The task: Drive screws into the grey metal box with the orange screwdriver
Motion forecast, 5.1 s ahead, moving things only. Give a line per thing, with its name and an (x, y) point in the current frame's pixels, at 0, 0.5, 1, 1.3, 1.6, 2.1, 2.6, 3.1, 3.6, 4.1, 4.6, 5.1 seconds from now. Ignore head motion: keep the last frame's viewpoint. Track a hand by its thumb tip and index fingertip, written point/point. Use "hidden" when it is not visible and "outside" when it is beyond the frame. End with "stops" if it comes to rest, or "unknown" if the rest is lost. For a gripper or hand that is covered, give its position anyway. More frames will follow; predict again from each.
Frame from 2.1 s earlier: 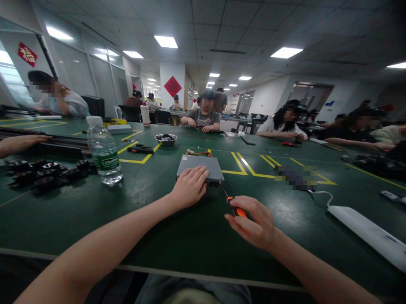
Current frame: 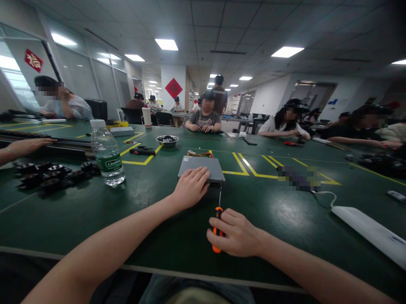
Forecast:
orange and black screwdriver: (218, 225) (217, 226) (217, 225) (225, 219) (237, 207) (222, 221) (229, 209) (227, 214) (228, 212) (228, 209) (231, 208) (229, 211)
right hand: (213, 235)/(209, 234) (214, 235)/(209, 237) (216, 237)/(211, 236) (223, 229)/(220, 228) (235, 216)/(234, 210) (217, 242)/(217, 227) (225, 216)/(225, 219) (225, 220)/(221, 223) (228, 224)/(223, 227) (225, 218)/(224, 219) (228, 215)/(225, 217) (229, 217)/(225, 224)

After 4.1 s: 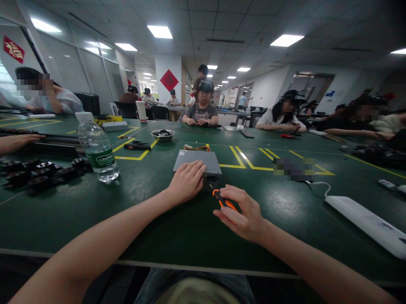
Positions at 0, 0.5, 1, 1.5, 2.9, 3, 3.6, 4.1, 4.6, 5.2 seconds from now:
orange and black screwdriver: (223, 202) (226, 201) (224, 204) (222, 206) (239, 210) (239, 209) (236, 209) (238, 205) (236, 204) (239, 201)
right hand: (220, 211)/(219, 212) (224, 208)/(220, 211) (224, 210)/(220, 217) (218, 212)/(219, 217) (236, 215)/(235, 222) (235, 215)/(234, 221) (228, 215)/(233, 221) (236, 217)/(231, 219) (232, 213)/(229, 218) (233, 211)/(232, 212)

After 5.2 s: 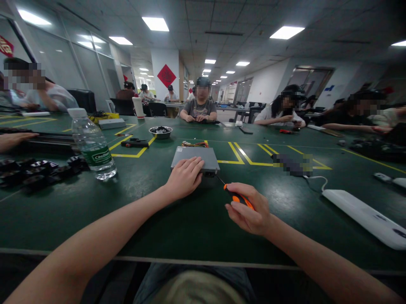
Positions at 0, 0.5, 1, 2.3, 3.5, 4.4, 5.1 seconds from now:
orange and black screwdriver: (236, 196) (235, 197) (236, 198) (237, 200) (234, 209) (232, 211) (216, 213)
right hand: (230, 206)/(230, 207) (230, 206)/(229, 207) (231, 205)/(231, 208) (234, 202)/(233, 204) (225, 217)/(228, 216) (222, 219)/(222, 215) (213, 213)/(205, 212)

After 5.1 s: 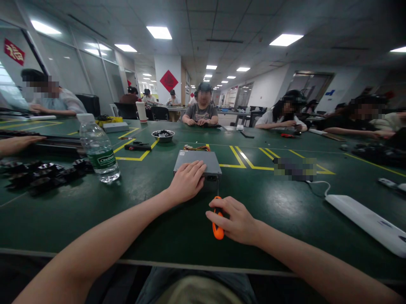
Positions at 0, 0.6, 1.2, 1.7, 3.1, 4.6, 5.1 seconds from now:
right hand: (216, 215)/(208, 214) (212, 219)/(203, 218) (212, 220)/(205, 218) (210, 225)/(210, 218) (219, 217)/(215, 218) (220, 217)/(216, 210) (218, 220)/(213, 214)

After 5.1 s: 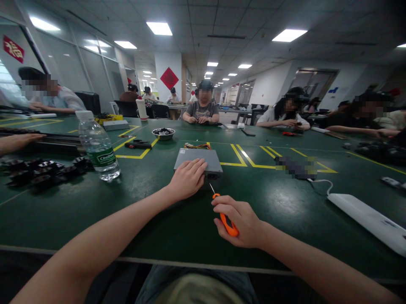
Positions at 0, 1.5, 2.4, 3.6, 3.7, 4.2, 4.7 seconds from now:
right hand: (219, 221)/(214, 214) (217, 221)/(215, 220) (218, 221)/(217, 216) (220, 219)/(219, 216) (217, 222)/(219, 223) (214, 224)/(215, 223) (218, 223)/(219, 219)

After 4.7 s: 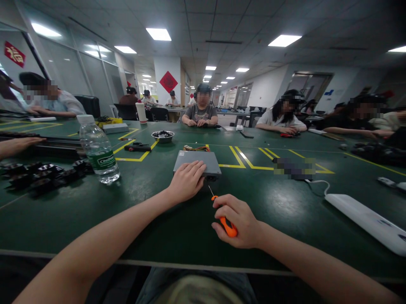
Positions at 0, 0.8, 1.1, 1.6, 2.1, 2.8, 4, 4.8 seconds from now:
orange and black screwdriver: (221, 214) (222, 214) (222, 212) (223, 210) (224, 204) (221, 204) (240, 208) (245, 198)
right hand: (217, 224)/(218, 220) (213, 226)/(217, 224) (217, 221)/(215, 214) (218, 217)/(219, 213) (221, 211)/(221, 205) (221, 216)/(217, 218) (237, 213)/(238, 219) (240, 199)/(242, 203)

